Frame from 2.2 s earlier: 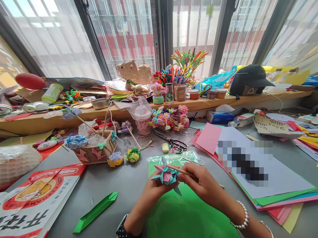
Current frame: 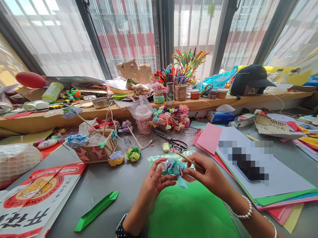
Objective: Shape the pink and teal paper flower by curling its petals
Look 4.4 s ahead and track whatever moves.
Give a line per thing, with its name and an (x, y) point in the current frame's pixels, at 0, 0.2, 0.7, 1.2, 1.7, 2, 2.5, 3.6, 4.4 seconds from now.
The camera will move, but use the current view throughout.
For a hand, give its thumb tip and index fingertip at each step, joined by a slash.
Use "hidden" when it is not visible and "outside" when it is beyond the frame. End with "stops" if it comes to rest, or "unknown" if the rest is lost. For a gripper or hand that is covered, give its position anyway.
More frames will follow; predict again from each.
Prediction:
thin wooden stick: (199, 166) (201, 161) (189, 174) (198, 175) (198, 174) (198, 174) (200, 173) (197, 175) (197, 175)
left hand: (165, 167)/(166, 161) (167, 167)/(164, 163) (171, 171)/(163, 171) (172, 172)/(163, 159) (171, 171)/(167, 162) (173, 173)/(167, 163) (174, 175)/(165, 162) (172, 178)/(176, 177) (170, 180)/(177, 176)
right hand: (184, 172)/(182, 165) (187, 162)/(186, 156) (182, 169)/(181, 170) (182, 167)/(181, 170) (182, 169)/(182, 169) (182, 168)/(181, 170) (182, 169)/(182, 172) (180, 176)/(178, 180) (179, 175)/(177, 178)

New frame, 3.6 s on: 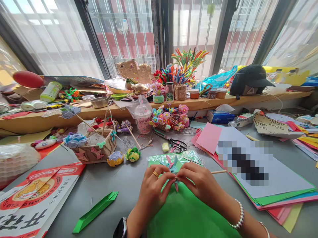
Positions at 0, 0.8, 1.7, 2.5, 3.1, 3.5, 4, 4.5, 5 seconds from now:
thin wooden stick: (197, 175) (196, 175) (199, 173) (197, 174) (201, 176) (201, 179) (200, 174) (201, 175) (196, 174)
left hand: (171, 178)/(175, 177) (169, 180)/(176, 176) (168, 173)/(169, 173) (171, 176)/(174, 175) stops
right hand: (180, 176)/(177, 180) (178, 176)/(176, 178) (182, 173)/(176, 174) (180, 175)/(175, 176) (178, 174)/(176, 179) (177, 177)/(180, 182) (179, 176)/(179, 179) stops

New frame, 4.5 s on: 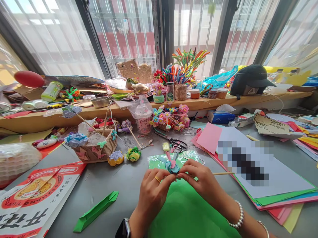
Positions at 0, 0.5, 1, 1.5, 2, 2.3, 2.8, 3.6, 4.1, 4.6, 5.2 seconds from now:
pink and teal paper flower: (172, 167) (172, 166) (172, 166) (173, 166) (169, 175) (170, 175) stops
thin wooden stick: (202, 175) (196, 173) (196, 172) (197, 172) (193, 177) (195, 174) (196, 175) (196, 176) (196, 176) (199, 172) (199, 174)
left hand: (170, 177)/(175, 177) (171, 177)/(175, 177) (170, 177)/(174, 177) (170, 178)/(174, 173) (158, 163)/(170, 157) (170, 168)/(177, 165) (170, 168)/(177, 166) (171, 169)/(178, 175) (173, 172)/(176, 176) (170, 168)/(177, 169) (172, 170)/(178, 171)
right hand: (179, 174)/(178, 178) (178, 176)/(178, 178) (179, 175)/(177, 176) (180, 173)/(178, 175) (178, 179)/(178, 183) (179, 175)/(176, 178) (178, 176)/(178, 179) (178, 177)/(177, 182) (178, 177)/(178, 181) (183, 171)/(182, 172) (182, 174)/(180, 176)

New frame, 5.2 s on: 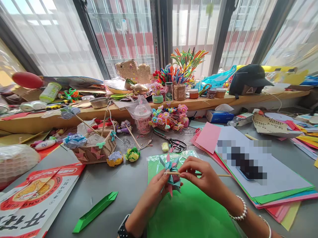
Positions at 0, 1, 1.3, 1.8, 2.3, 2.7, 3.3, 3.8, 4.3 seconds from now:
left hand: (170, 170)/(177, 171) (171, 171)/(179, 173) (170, 170)/(180, 174) (160, 165)/(167, 160) (171, 178)/(173, 174) (170, 178)/(172, 177) stops
right hand: (180, 174)/(178, 176) (180, 173)/(175, 174) (182, 173)/(174, 169) (182, 174)/(174, 171) (178, 175)/(171, 175) (178, 175)/(173, 176) (177, 177)/(173, 178) (177, 176)/(173, 178) (178, 175)/(175, 180)

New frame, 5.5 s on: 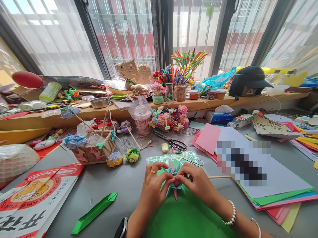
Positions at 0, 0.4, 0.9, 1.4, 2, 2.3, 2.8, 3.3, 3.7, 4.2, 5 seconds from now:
pink and teal paper flower: (174, 180) (175, 182) (174, 181) (172, 174) (173, 175) (173, 175) (173, 170) (171, 169) (170, 176) (170, 177) (171, 179)
left hand: (170, 178)/(173, 180) (170, 178)/(174, 179) (171, 178)/(175, 179) (169, 177)/(174, 177) (174, 179)/(178, 178) (172, 178)/(177, 178) (168, 177)/(172, 174) (158, 165)/(155, 155) (168, 168)/(173, 168) (170, 168)/(173, 166) (170, 169)/(176, 170)

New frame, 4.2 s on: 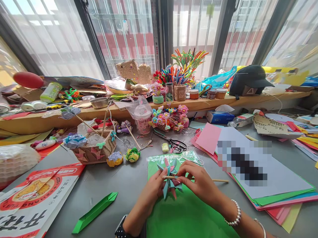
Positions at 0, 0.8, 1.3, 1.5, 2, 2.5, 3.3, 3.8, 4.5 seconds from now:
thin wooden stick: (195, 179) (195, 179) (195, 179) (195, 179) (196, 178) (204, 172) (197, 176) stops
left hand: (170, 168)/(173, 166) (170, 169)/(176, 169) (170, 169)/(176, 170) (170, 169)/(176, 170) (169, 168)/(175, 171) (164, 165)/(171, 166) (176, 194)/(164, 154) (177, 194)/(173, 165) (175, 191)/(173, 169)
right hand: (178, 177)/(178, 181) (178, 178)/(176, 182) (178, 179)/(177, 184) (178, 179)/(178, 183) (177, 178)/(176, 182) (181, 180)/(180, 167) (180, 182)/(183, 183) (180, 188)/(180, 187) (180, 189)/(179, 188)

